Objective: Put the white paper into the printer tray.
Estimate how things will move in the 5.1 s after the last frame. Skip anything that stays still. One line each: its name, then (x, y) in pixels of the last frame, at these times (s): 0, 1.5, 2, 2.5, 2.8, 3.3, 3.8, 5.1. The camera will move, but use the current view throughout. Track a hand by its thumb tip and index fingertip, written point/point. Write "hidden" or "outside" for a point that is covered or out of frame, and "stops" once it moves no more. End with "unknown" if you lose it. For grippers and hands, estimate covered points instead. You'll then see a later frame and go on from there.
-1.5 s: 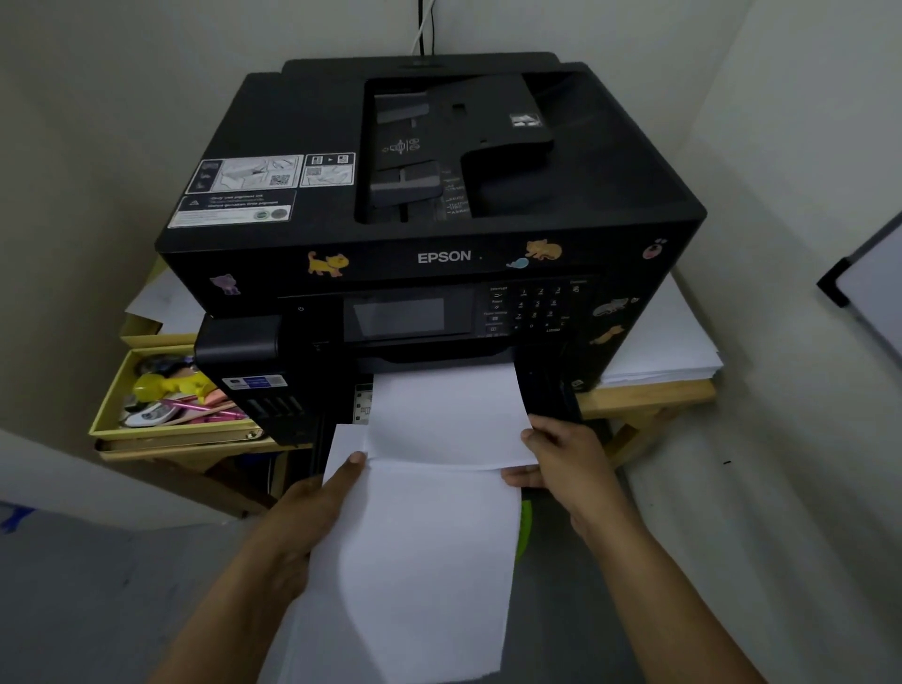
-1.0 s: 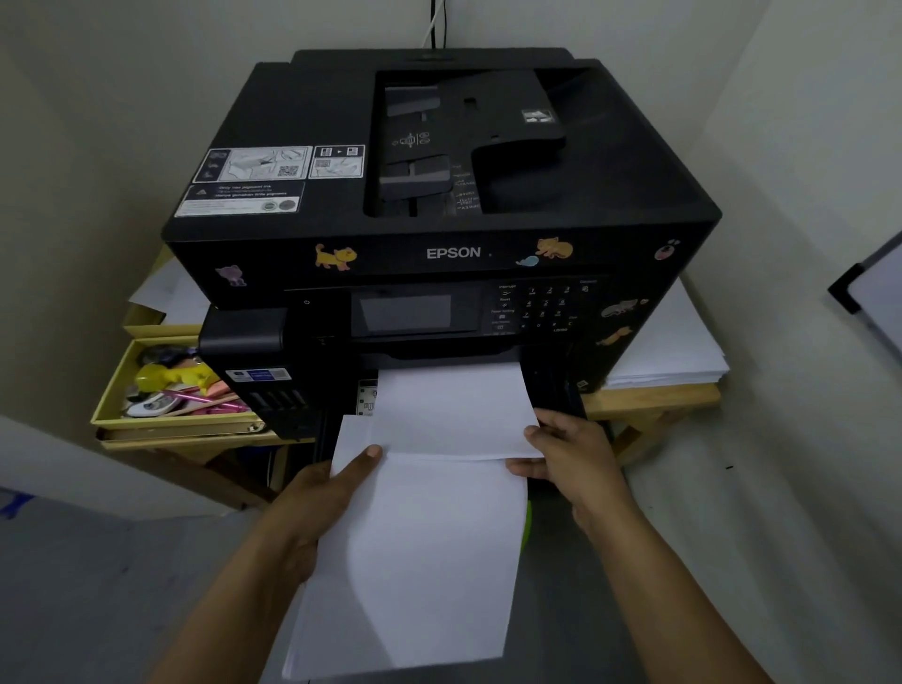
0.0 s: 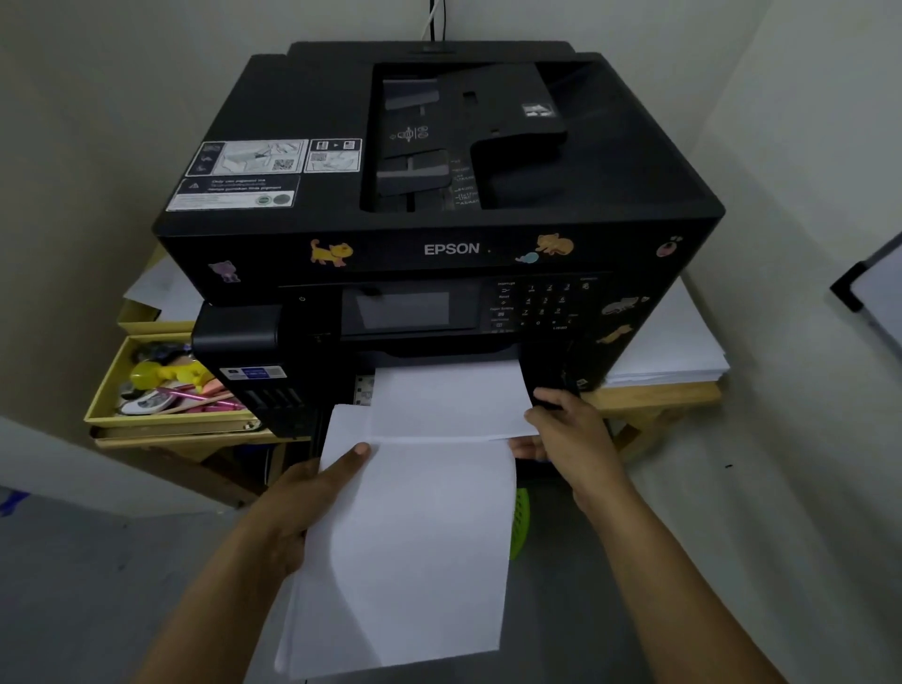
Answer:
white paper stack: (409, 543) (356, 559) (364, 550) (374, 552) (365, 556) (365, 559) (377, 537) (428, 538)
left hand: (378, 443)/(369, 467) (374, 494)/(375, 483) (379, 489)/(383, 472) (389, 494)/(394, 469) (382, 498)/(383, 487) (382, 503)/(379, 501) (349, 496)/(358, 488) (371, 503)/(374, 479)
right hand: (531, 413)/(532, 390) (497, 447)/(506, 406) (491, 441)/(489, 421) (486, 439)/(488, 416) (487, 438)/(484, 422) (496, 431)/(491, 417) (545, 456)/(527, 443) (481, 508)/(497, 450)

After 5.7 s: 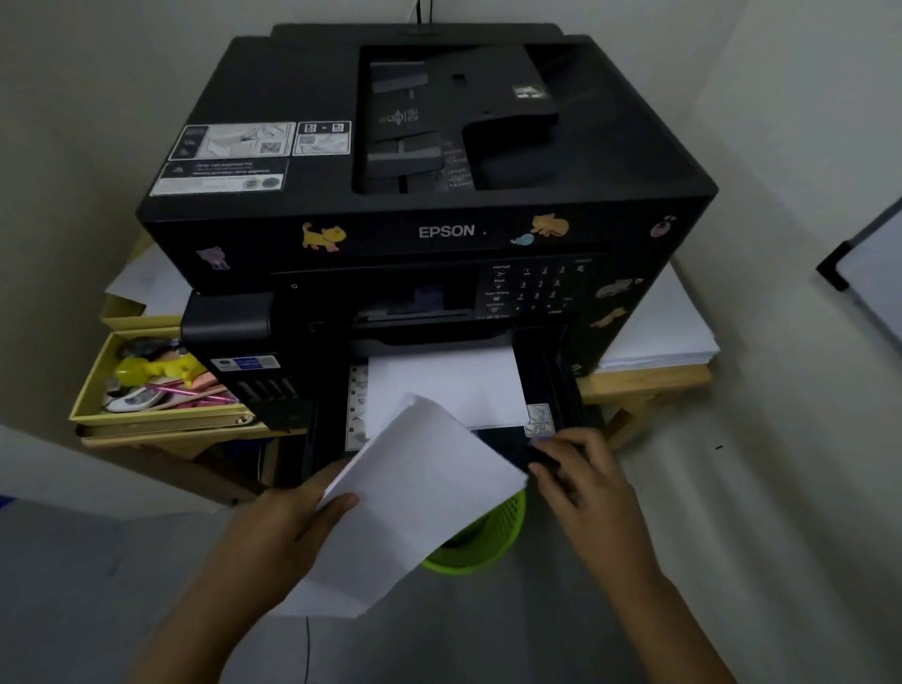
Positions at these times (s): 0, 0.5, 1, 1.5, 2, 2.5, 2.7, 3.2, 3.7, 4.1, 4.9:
white paper stack: (395, 508) (397, 455) (386, 434) (382, 435) (374, 483) (374, 494) (375, 496) (374, 496) (371, 493) stops
black printer paper tray: (496, 437) (450, 411) (450, 380) (452, 381) (449, 412) (462, 415) stops
left hand: (347, 497)/(362, 463) (370, 472)/(387, 432) (369, 439)/(380, 389) (365, 437)/(376, 390) (361, 471)/(370, 443) (361, 464)/(356, 475) (362, 466)/(363, 473) (360, 467)/(359, 477) (359, 463)/(354, 473) stops
right hand: (539, 470)/(537, 442) (535, 435)/(533, 417) (525, 400)/(525, 389) (496, 389)/(496, 364) (510, 420)/(511, 398) (511, 419)/(516, 396) (511, 420)/(520, 400) (515, 399)/(516, 367) (501, 401)/(496, 384) (504, 398)/(498, 387) (515, 402)/(525, 375)

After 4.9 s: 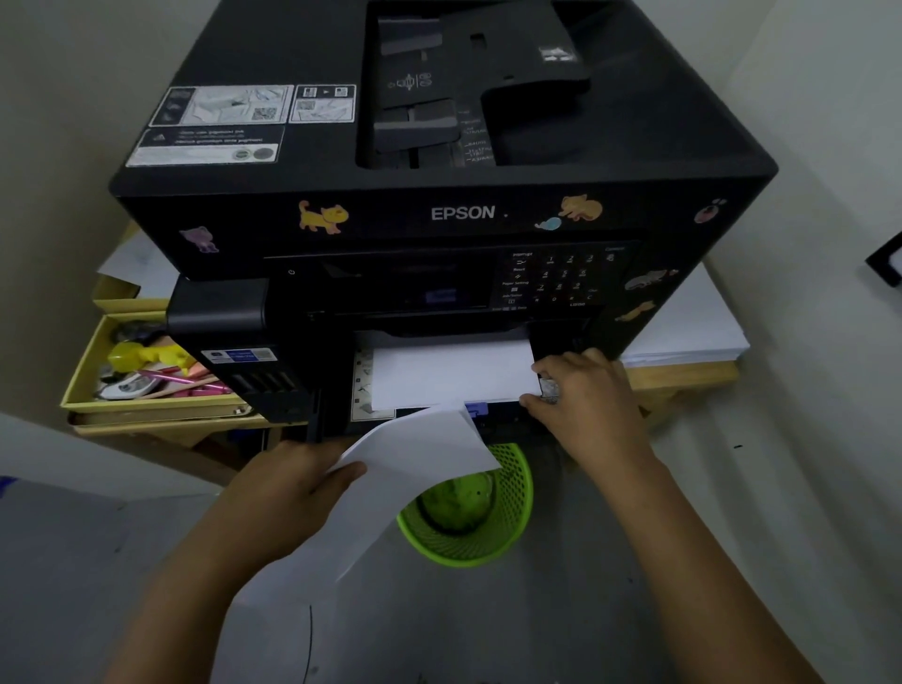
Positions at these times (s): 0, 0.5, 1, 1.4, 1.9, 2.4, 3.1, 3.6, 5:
white paper stack: (374, 494) (372, 493) (388, 456) (393, 437) (397, 416) (405, 410) (419, 380) (422, 379) (345, 460)
black printer paper tray: (472, 410) (472, 410) (467, 389) (464, 366) (468, 354) (474, 351) (513, 341) (522, 335) (457, 341)
left hand: (362, 463)/(360, 470) (361, 466)/(363, 459) (368, 450)/(376, 418) (378, 435)/(382, 385) (376, 416)/(376, 380) (381, 400)/(373, 381) (388, 372)/(380, 357) (393, 370)/(385, 352) (317, 444)/(319, 427)
right hand: (529, 400)/(541, 371) (534, 429)/(539, 399) (545, 414)/(536, 388) (539, 382)/(537, 361) (543, 376)/(579, 346) (559, 370)/(590, 338) (554, 347)/(598, 341) (551, 345)/(597, 345) (478, 357)/(474, 365)

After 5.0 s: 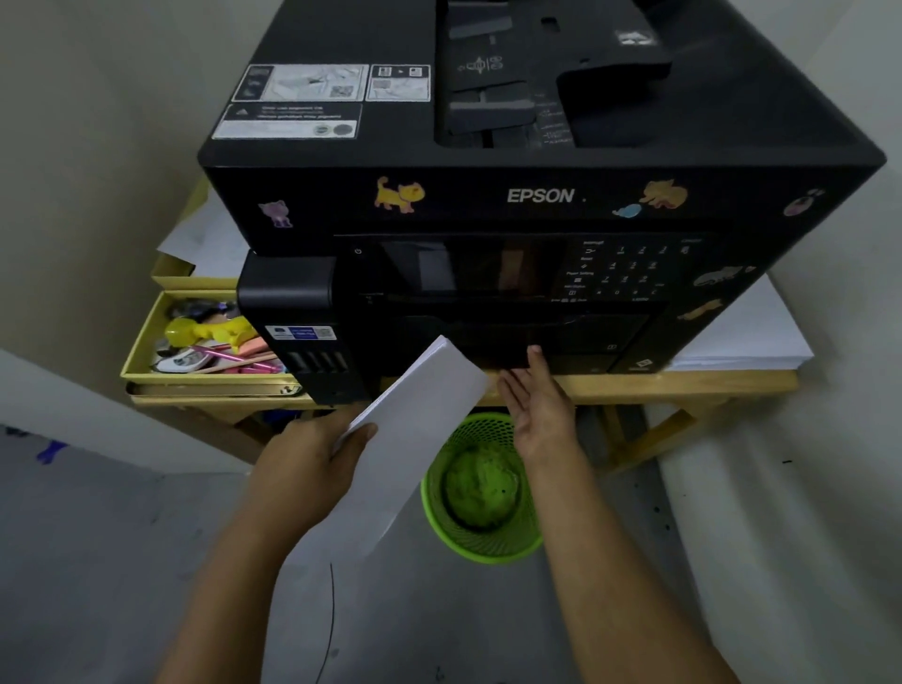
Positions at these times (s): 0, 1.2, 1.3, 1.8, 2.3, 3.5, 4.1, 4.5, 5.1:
white paper stack: (395, 444) (413, 396) (416, 402) (397, 460) (353, 474) (378, 506) (447, 483) (490, 435) (509, 355)
black printer paper tray: (500, 361) (521, 367) (524, 376) (542, 399) (529, 416) (537, 456) (678, 480) stops
left hand: (370, 426)/(370, 410) (397, 377)/(403, 315) (399, 377)/(405, 316) (385, 411)/(399, 394) (330, 410)/(340, 396) (349, 435)/(353, 431) (385, 439)/(398, 420) (416, 424)/(410, 399) (444, 378)/(441, 345)
right hand: (527, 350)/(519, 360) (523, 367)/(520, 383) (524, 381)/(520, 400) (531, 419)/(519, 435) (540, 463)/(569, 488) (530, 537)/(540, 492) (573, 459)/(542, 443) (587, 454)/(587, 401) (587, 387)/(590, 345)

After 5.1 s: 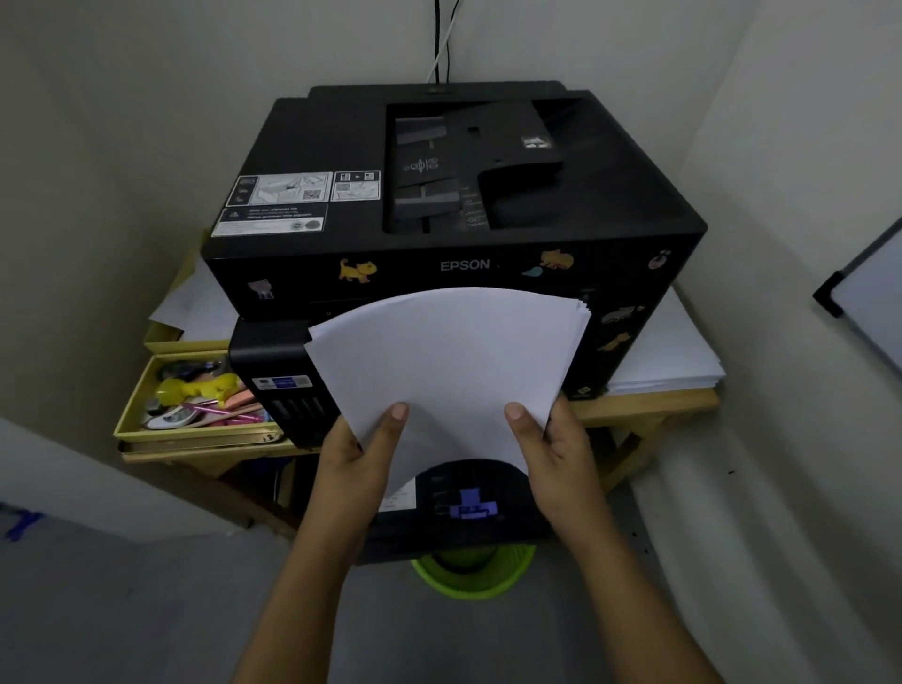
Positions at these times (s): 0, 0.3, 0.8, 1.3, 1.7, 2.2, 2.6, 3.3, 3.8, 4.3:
white paper stack: (451, 388) (448, 403) (450, 404) (450, 402) (461, 480) (469, 518) (471, 547) (471, 543) (473, 519) (472, 500)
left hand: (399, 409)/(396, 383) (404, 422)/(395, 398) (414, 430)/(407, 410) (417, 441)/(410, 418) (424, 502)/(422, 482) (438, 523)/(434, 510) (432, 522)/(429, 519) (414, 500)/(421, 508) (409, 481)/(415, 493) (409, 478)/(416, 480)
right hand: (515, 409)/(517, 375) (510, 422)/(511, 390) (504, 430)/(501, 406) (519, 434)/(517, 402) (524, 498)/(519, 469) (528, 531)/(523, 500) (529, 549)/(522, 516) (527, 531)/(519, 511) (533, 498)/(521, 494) (532, 489)/(521, 471)

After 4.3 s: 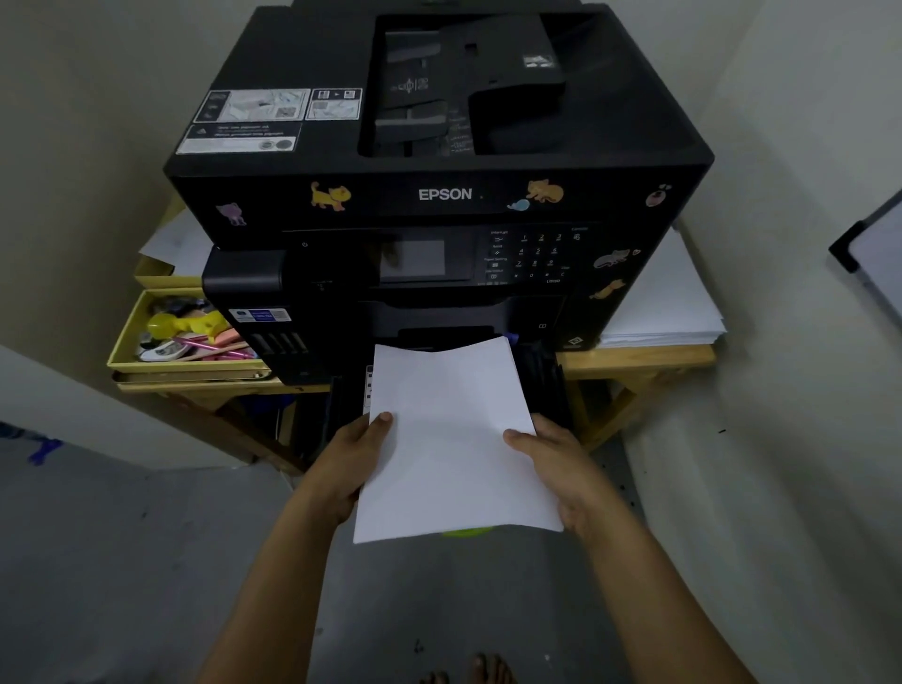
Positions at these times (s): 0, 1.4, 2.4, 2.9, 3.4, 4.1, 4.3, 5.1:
white paper stack: (450, 440) (450, 408) (452, 406) (450, 399) (450, 389) stops
left hand: (388, 415)/(397, 419) (389, 372)/(381, 377) (387, 385)/(379, 377) (380, 420)/(381, 408) (382, 390)/(375, 378) (388, 408)/(378, 399) stops
right hand: (510, 432)/(501, 415) (504, 397)/(502, 396) (509, 392)/(511, 379) (523, 417)/(512, 400) (520, 393)/(514, 375) (520, 412)/(515, 391) (524, 412)/(509, 393) (520, 415)/(525, 395)

